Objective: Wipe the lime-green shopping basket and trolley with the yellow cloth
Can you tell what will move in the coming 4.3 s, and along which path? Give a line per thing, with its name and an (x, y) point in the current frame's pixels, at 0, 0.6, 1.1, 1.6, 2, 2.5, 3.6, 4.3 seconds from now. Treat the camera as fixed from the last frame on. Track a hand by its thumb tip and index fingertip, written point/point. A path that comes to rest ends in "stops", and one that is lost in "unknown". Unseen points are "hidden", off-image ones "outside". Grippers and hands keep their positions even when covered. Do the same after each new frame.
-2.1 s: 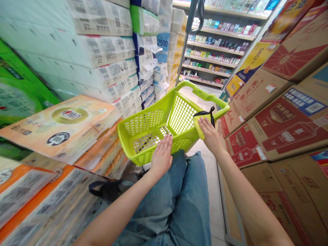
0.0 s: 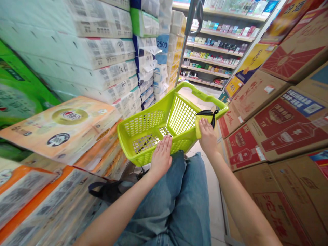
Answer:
yellow cloth with black trim: (204, 122) (202, 124) (181, 135) (191, 129) (205, 122) (180, 136) (199, 126) (201, 124)
right hand: (203, 133)/(199, 120) (207, 133)/(198, 123) (186, 146)/(177, 135) (192, 142)/(185, 128) (208, 133)/(201, 120) (185, 149)/(175, 136) (198, 138)/(193, 124) (200, 137)/(196, 122)

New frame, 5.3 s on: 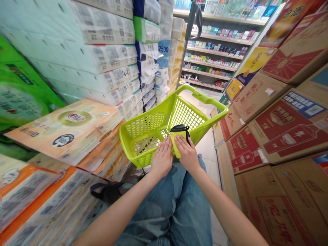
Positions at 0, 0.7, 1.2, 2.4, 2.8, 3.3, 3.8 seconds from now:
yellow cloth with black trim: (179, 139) (178, 139) (199, 127) (207, 123) (179, 138) (205, 124) (199, 128)
right hand: (181, 152)/(173, 139) (179, 151)/(173, 138) (196, 140)/(194, 125) (208, 131)/(202, 120) (178, 148)/(172, 136) (202, 134)/(198, 122) (200, 137)/(194, 128)

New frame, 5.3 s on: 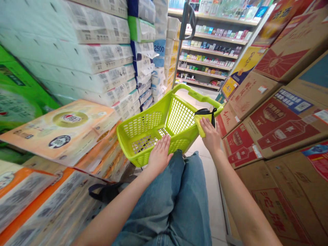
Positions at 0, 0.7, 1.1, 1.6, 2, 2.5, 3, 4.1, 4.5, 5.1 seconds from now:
yellow cloth with black trim: (204, 122) (202, 122) (179, 135) (181, 133) (205, 120) (184, 133) (176, 137) (205, 120) (176, 137) (176, 136)
left hand: (172, 153)/(170, 138) (172, 153)/(170, 138) (166, 155)/(170, 138) stops
right hand: (205, 132)/(200, 120) (202, 131)/(197, 120) (183, 143)/(175, 135) (183, 145)/(175, 132) (205, 128)/(199, 117) (187, 140)/(178, 132) (179, 147)/(171, 135) (206, 129)/(201, 118) (180, 149)/(172, 137) (177, 146)/(171, 135)

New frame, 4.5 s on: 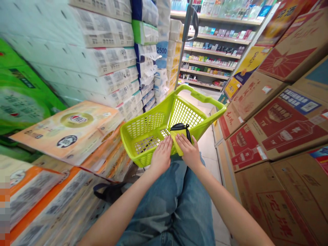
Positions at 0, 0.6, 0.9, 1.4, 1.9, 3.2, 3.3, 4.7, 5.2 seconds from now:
yellow cloth with black trim: (179, 137) (179, 137) (200, 125) (179, 137) (193, 129) (202, 123) (187, 133) (206, 121) (213, 127)
lime-green shopping trolley: (167, 129) (167, 129) (167, 129) (167, 130) (167, 130) (166, 129) (166, 129) (169, 129) (179, 128)
left hand: (167, 156)/(172, 139) (168, 157)/(172, 139) (168, 156)/(173, 138) (168, 157)/(173, 138) (168, 156)/(173, 138) (168, 156)/(173, 138) (168, 156)/(173, 138) (168, 156)/(174, 139) (169, 149)/(175, 134)
right hand: (183, 149)/(175, 137) (180, 146)/(174, 135) (203, 133)/(195, 123) (184, 147)/(175, 137) (193, 140)/(187, 127) (200, 134)/(195, 122) (187, 142)/(181, 129) (208, 130)/(201, 121) (213, 137)/(208, 126)

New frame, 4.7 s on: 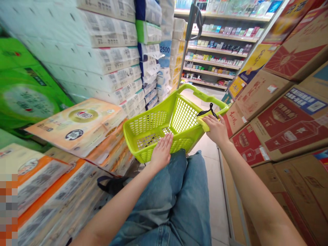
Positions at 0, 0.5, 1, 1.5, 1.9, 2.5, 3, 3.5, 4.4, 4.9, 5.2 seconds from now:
yellow cloth with black trim: (206, 120) (213, 125) (210, 128) (209, 134) (245, 128) (240, 128) (210, 130) (230, 127) (211, 130) (211, 129) (242, 124)
lime-green shopping trolley: (169, 126) (179, 126) (182, 124) (180, 125) (177, 124) (175, 124) stops
left hand: (168, 153)/(173, 136) (169, 146)/(174, 131) (166, 138)/(171, 126) (188, 145)/(195, 128) (199, 145)/(207, 130) stops
right hand: (207, 128)/(200, 119) (213, 135)/(207, 124) (209, 138)/(204, 125) (208, 147)/(202, 131) (246, 140)/(240, 126) (241, 139)/(234, 126) (209, 140)/(203, 128) (225, 139)/(222, 125) (214, 140)/(206, 129) (209, 136)/(205, 126) (239, 134)/(234, 122)

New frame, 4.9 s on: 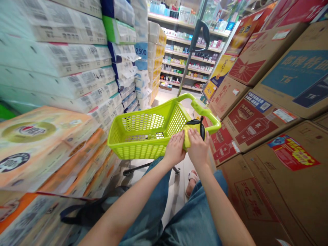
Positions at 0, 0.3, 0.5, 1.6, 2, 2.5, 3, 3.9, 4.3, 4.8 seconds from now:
yellow cloth with black trim: (193, 133) (219, 125) (212, 127) (207, 128) (191, 133) (203, 129) (214, 125) (191, 133) (216, 125) (200, 131)
right hand: (191, 140)/(187, 130) (217, 134)/(212, 124) (208, 135)/(206, 124) (208, 137)/(202, 127) (192, 142)/(185, 132) (201, 140)/(196, 128) (214, 133)/(210, 123) (193, 144)/(186, 132) (216, 133)/(212, 122) (202, 140)/(196, 130)

